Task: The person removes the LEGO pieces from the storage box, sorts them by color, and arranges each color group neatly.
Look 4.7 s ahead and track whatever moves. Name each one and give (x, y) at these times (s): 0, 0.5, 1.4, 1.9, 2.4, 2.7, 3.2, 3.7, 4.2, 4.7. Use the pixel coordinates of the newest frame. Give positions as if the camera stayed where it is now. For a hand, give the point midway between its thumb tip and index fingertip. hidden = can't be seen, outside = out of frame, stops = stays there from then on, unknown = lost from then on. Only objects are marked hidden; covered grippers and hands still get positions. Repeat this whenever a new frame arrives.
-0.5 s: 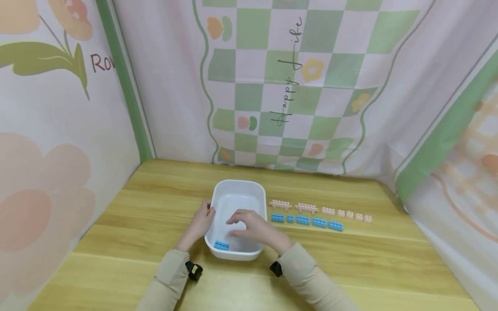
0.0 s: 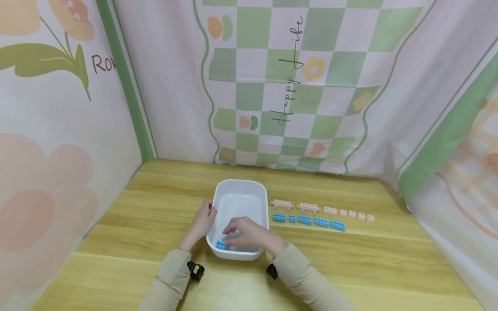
blue LEGO brick: (222, 245) (223, 245) (224, 243) (235, 229) (255, 210) (269, 207) (292, 204) (316, 208) (330, 210) (341, 215)
right hand: (234, 240) (235, 245) (237, 241) (248, 226) (269, 211) (281, 207) (305, 205) (329, 208) (344, 211) (357, 217)

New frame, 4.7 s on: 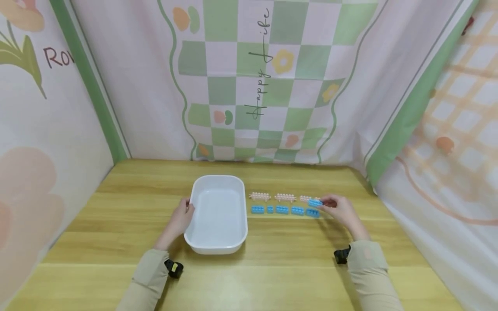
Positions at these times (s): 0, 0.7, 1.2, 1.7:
blue LEGO brick: (315, 203) (326, 209) (329, 213) (330, 214)
right hand: (329, 204) (341, 210) (343, 213) (342, 214)

